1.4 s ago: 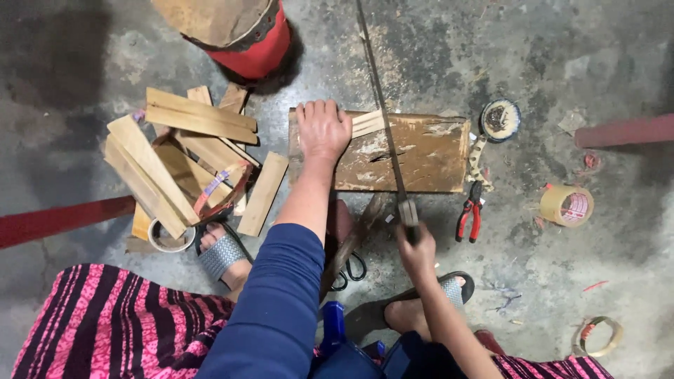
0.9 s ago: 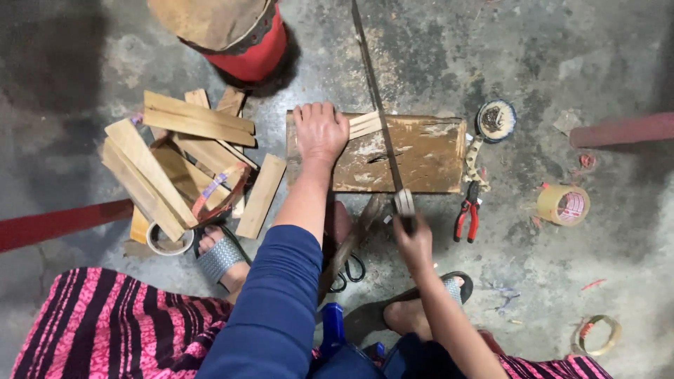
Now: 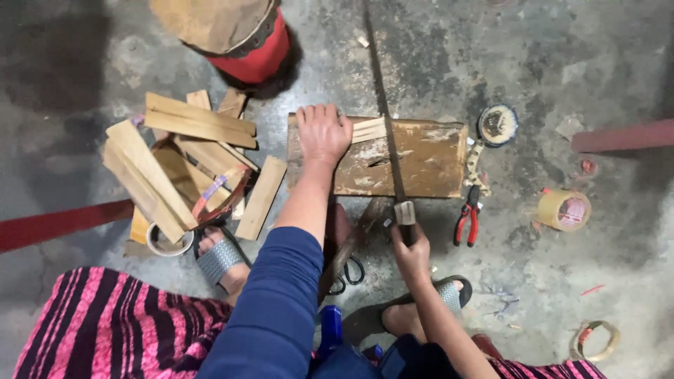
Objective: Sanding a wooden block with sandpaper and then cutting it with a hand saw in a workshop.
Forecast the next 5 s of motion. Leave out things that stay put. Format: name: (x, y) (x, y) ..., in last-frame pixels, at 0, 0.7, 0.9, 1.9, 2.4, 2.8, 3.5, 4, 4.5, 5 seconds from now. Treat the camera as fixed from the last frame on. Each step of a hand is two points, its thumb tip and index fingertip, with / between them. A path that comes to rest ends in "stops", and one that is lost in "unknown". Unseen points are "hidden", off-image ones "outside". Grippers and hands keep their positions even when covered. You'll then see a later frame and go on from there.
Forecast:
hand saw: (389, 126) (379, 119) (376, 121) (373, 119) (383, 129) (378, 120) (384, 125) (386, 126) (384, 114) (383, 123)
small stack of pale wooden strips: (359, 132) (352, 129) (349, 128) (349, 117) (356, 130) (355, 129) (357, 126) (359, 125) (360, 128) (354, 109)
left hand: (344, 119)/(335, 117) (333, 116)/(329, 103) (333, 115)/(326, 109) (341, 110)/(333, 113) stops
right hand: (395, 226)/(399, 232) (386, 218)/(393, 222) (389, 216)/(394, 220) (399, 219)/(405, 223) (401, 233)/(407, 236) (398, 218)/(404, 222) (396, 221)/(403, 225) (400, 226)/(407, 232) (392, 206)/(398, 211) (400, 221)/(406, 226)

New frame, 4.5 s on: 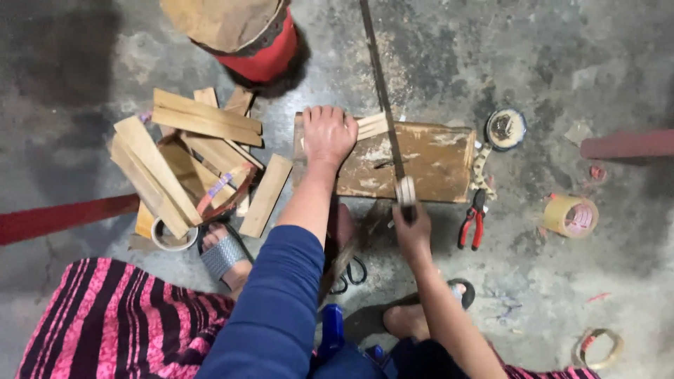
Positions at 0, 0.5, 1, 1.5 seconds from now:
hand saw: (388, 114) (386, 122) (379, 136) (376, 119)
small stack of pale wooden strips: (363, 127) (358, 108) (352, 131) (351, 121)
right hand: (393, 206)/(399, 211) (401, 221)/(406, 226) (392, 240)/(398, 244) (398, 227)/(405, 232)

